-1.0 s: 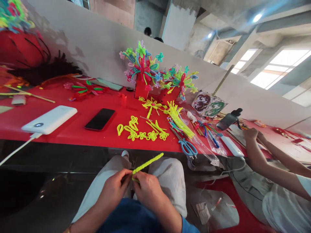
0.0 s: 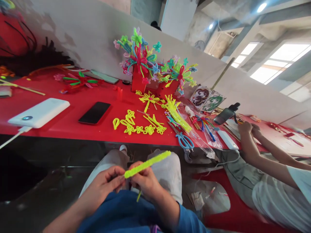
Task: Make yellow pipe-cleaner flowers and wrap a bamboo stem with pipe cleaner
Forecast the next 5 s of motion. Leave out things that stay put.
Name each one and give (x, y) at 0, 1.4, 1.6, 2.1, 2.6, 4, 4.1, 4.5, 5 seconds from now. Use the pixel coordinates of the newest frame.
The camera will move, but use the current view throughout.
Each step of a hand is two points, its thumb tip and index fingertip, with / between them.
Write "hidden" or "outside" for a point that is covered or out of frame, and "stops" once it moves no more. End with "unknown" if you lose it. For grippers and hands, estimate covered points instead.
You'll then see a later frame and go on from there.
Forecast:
bamboo stem wrapped in yellow pipe cleaner: (147, 164) (142, 148) (140, 147) (146, 159) (154, 191) (142, 150) (142, 149) (140, 146) (148, 170)
left hand: (127, 177)/(125, 181) (126, 167)/(129, 170) (124, 165)/(127, 166) (126, 172)/(129, 172) (126, 185)/(128, 192) (127, 169)/(132, 169) (125, 168)/(130, 167) (121, 166)/(126, 161) (125, 175)/(131, 175)
right hand: (127, 175)/(130, 174) (130, 168)/(127, 170) (129, 168)/(126, 170) (133, 171)/(129, 172) (132, 183)/(134, 183) (129, 167)/(129, 169) (129, 169)/(126, 169) (128, 175)/(125, 171) (131, 167)/(131, 170)

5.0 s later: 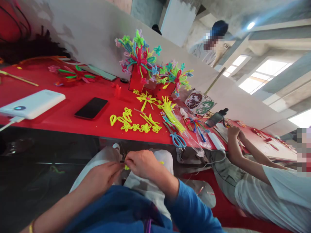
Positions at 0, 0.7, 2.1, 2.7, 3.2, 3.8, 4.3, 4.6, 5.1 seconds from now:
bamboo stem wrapped in yellow pipe cleaner: (143, 165) (137, 147) (144, 174) (152, 166) (147, 155) (147, 149) (142, 149) (143, 168) (150, 162)
left hand: (121, 168)/(126, 169) (116, 164)/(119, 164) (123, 173)/(121, 180) (123, 176)/(123, 175) (123, 169)/(122, 168) (124, 167)/(127, 166) (122, 167)/(124, 164) (119, 173)/(124, 173) (122, 172)/(122, 178)
right hand: (127, 161)/(126, 164) (118, 163)/(121, 164) (128, 167)/(127, 169) (126, 175)/(129, 175) (122, 168)/(124, 177) (127, 166)/(126, 171) (125, 171)/(121, 173) (127, 167)/(128, 170) (127, 169)/(126, 172)

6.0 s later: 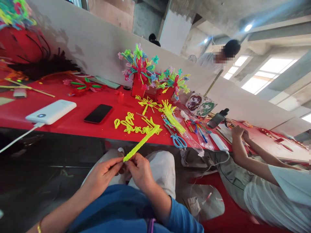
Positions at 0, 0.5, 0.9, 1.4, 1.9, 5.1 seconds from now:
bamboo stem wrapped in yellow pipe cleaner: (141, 144) (137, 139) (137, 138) (139, 140) (140, 140) hidden
right hand: (125, 162)/(125, 163) (124, 160)/(123, 161) (124, 161)/(124, 163) (123, 162)/(122, 163) (126, 160)/(122, 165) (164, 110)/(164, 110)

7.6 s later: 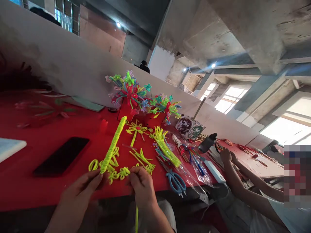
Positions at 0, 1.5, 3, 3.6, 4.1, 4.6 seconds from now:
bamboo stem wrapped in yellow pipe cleaner: (114, 144) (157, 178) (152, 184) (154, 185) (151, 182) (144, 181)
single yellow pipe cleaner: (137, 214) outside outside outside outside outside
left hand: (107, 170)/(103, 173) (127, 217)/(128, 207) (120, 211)/(124, 208) (120, 215)/(125, 213) (122, 218)/(125, 211) (115, 213)/(117, 209)
right hand: (128, 173)/(128, 176) (136, 207)/(129, 206) (127, 206)/(125, 207) (129, 210)/(124, 208) (124, 210)/(122, 208) (121, 216)/(117, 218)

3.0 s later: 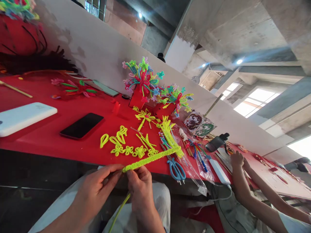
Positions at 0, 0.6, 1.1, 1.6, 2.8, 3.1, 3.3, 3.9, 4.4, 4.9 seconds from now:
bamboo stem wrapped in yellow pipe cleaner: (151, 159) (152, 159) (150, 157) (145, 155) (144, 160) (139, 154) (141, 155) (141, 158) (142, 159) (138, 155)
single yellow pipe cleaner: (120, 210) (118, 210) (116, 212) (123, 222) (130, 213) (114, 179) hidden hidden hidden hidden
left hand: (121, 171)/(124, 171) (120, 175)/(124, 175) (121, 177)/(124, 174) (116, 172)/(119, 170) (115, 182)/(111, 184) (110, 176)/(107, 174) (110, 175)/(110, 174) (113, 179)/(114, 180) (114, 180)/(117, 179) (110, 176)/(114, 175)
right hand: (126, 168)/(124, 170) (128, 170)/(124, 170) (124, 171)/(122, 170) (121, 177)/(118, 178) (115, 179)/(117, 183) (113, 185)/(114, 183) (113, 181)/(111, 176) (114, 178)/(113, 179) stops

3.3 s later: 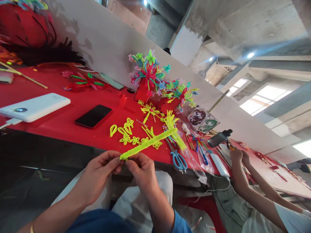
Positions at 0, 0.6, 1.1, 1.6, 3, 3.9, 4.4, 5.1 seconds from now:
bamboo stem wrapped in yellow pipe cleaner: (148, 143) (148, 146) (149, 147) (146, 143) (145, 148) (143, 148) (138, 179) (146, 155)
single yellow pipe cleaner: hidden hidden hidden hidden hidden (158, 197) (149, 206) (133, 223)
left hand: (123, 157)/(121, 157) (125, 161)/(125, 162) (126, 162)/(128, 162) (122, 159)/(124, 159) (124, 168)/(121, 167) (119, 163)/(119, 168) (120, 177)/(122, 183) (122, 172)/(118, 181)
right hand: (125, 163)/(122, 159) (125, 162)/(124, 163) (125, 162)/(125, 162) (126, 162)/(123, 162) (124, 168)/(120, 171) (122, 170)/(117, 171) (125, 172)/(124, 176) (118, 173)/(119, 177)

